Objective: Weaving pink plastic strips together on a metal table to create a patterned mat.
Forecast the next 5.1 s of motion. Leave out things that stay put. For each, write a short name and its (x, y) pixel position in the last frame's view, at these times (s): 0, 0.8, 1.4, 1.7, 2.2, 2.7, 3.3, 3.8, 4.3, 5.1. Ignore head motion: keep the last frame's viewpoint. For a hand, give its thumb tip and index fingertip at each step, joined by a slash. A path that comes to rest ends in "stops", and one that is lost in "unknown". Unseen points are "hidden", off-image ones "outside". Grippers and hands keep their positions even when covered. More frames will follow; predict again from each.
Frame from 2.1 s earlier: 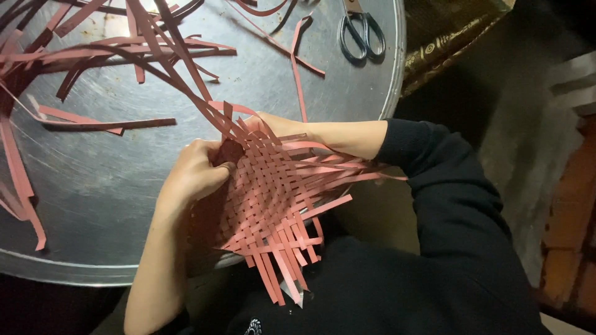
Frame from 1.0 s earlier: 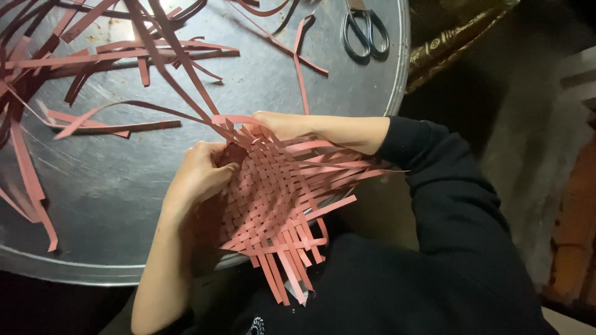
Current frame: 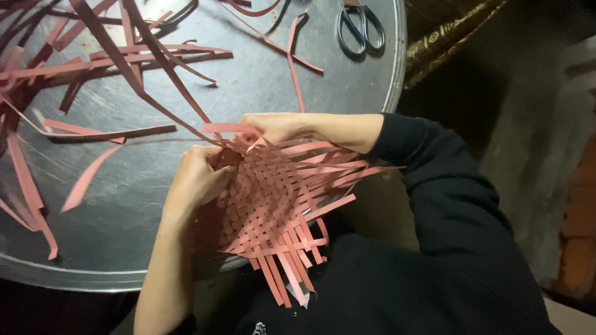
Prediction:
long pink plastic strip: (166, 63) (189, 51) (178, 57) (175, 60) (170, 65) (163, 75) (180, 63) (208, 63) (231, 63) (231, 63)
right hand: (245, 161)/(254, 150) (248, 152)/(236, 139) (255, 155)/(247, 145) (243, 161)/(237, 151) (239, 160)/(250, 149) (243, 160)/(253, 157) (241, 152)/(255, 149) (242, 152)/(254, 148) (247, 155)/(256, 150) (241, 162)/(245, 153)

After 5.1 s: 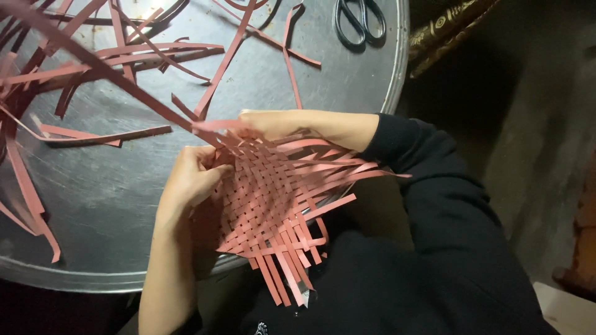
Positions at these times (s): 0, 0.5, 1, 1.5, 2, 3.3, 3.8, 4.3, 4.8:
left hand: (235, 172)/(233, 173) (235, 170)/(233, 170) (235, 171)/(233, 172) (241, 174)/(235, 169) (231, 155)/(234, 148) (228, 157)/(227, 148) (232, 162)/(230, 150) (230, 162)/(234, 146) (239, 164)/(237, 147)
right hand: (237, 163)/(241, 153) (234, 156)/(244, 157) (258, 142)/(250, 145) (260, 161)/(242, 122) (270, 149)/(247, 128) (252, 147)/(241, 122) (250, 157)/(240, 144) (248, 158)/(246, 148) (245, 157)/(246, 148)

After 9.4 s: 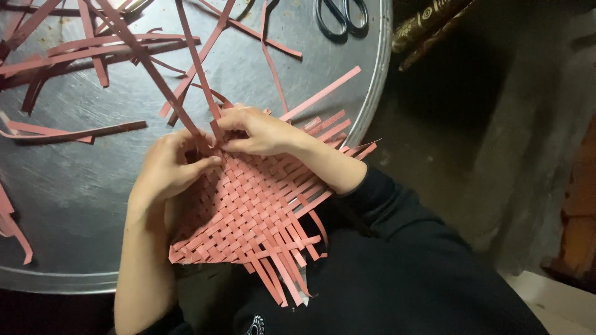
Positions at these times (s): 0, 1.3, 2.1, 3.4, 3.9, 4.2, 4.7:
left hand: (223, 164)/(216, 148) (217, 172)/(212, 157) (209, 170)/(213, 162) (215, 172)/(200, 148) (216, 170)/(201, 152) (215, 171)/(202, 151) (201, 141)/(196, 162)
right hand: (225, 149)/(213, 144) (215, 154)/(216, 147) (213, 155)/(218, 146) (220, 147)/(214, 144) (221, 145)/(214, 127) (221, 152)/(216, 149) (215, 154)/(220, 153)

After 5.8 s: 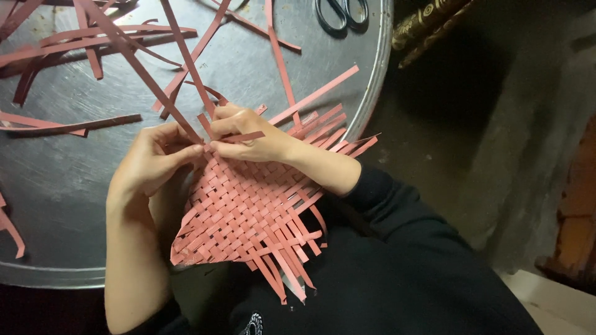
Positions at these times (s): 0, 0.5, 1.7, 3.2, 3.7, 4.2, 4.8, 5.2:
pink woven mat: (242, 204) (241, 202) (244, 197) (244, 194) (240, 195) (242, 196) (240, 196) (229, 191)
long pink plastic strip: (197, 52) (197, 52) (197, 52) hidden hidden hidden (208, 28) (144, 104)
left hand: (209, 147)/(205, 146) (207, 150)/(203, 139) (210, 147)/(202, 143) (206, 145)/(193, 147) (210, 161)/(202, 142) (212, 161)/(198, 142) (207, 155)/(198, 137) (145, 132)/(114, 90)
right hand: (211, 145)/(220, 148) (217, 151)/(212, 128) (233, 148)/(221, 127) unknown

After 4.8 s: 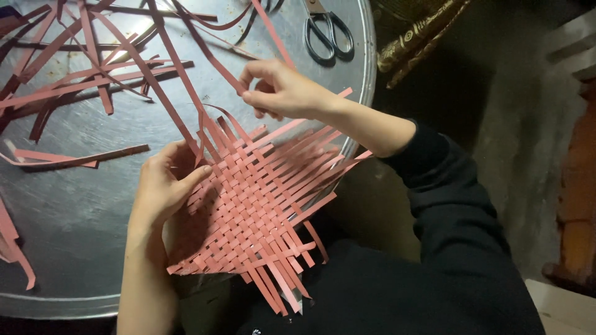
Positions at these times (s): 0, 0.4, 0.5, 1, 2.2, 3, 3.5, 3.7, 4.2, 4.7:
long pink plastic strip: (210, 56) (153, 126) (178, 135) (186, 93) hidden (201, 46) (164, 73) (159, 74) (151, 64) (150, 66)
left hand: (209, 169)/(201, 152) (153, 150)/(124, 114) (131, 143)/(123, 123) (99, 142)/(97, 135) (207, 190)/(185, 171) (210, 191)/(202, 171) (206, 178)/(202, 177) (207, 176)/(203, 180) (204, 173)/(204, 174) (204, 172)/(201, 172)
right hand: (242, 96)/(246, 97) (268, 133)/(267, 135) (272, 134)/(273, 135) (262, 70)/(263, 75) unknown

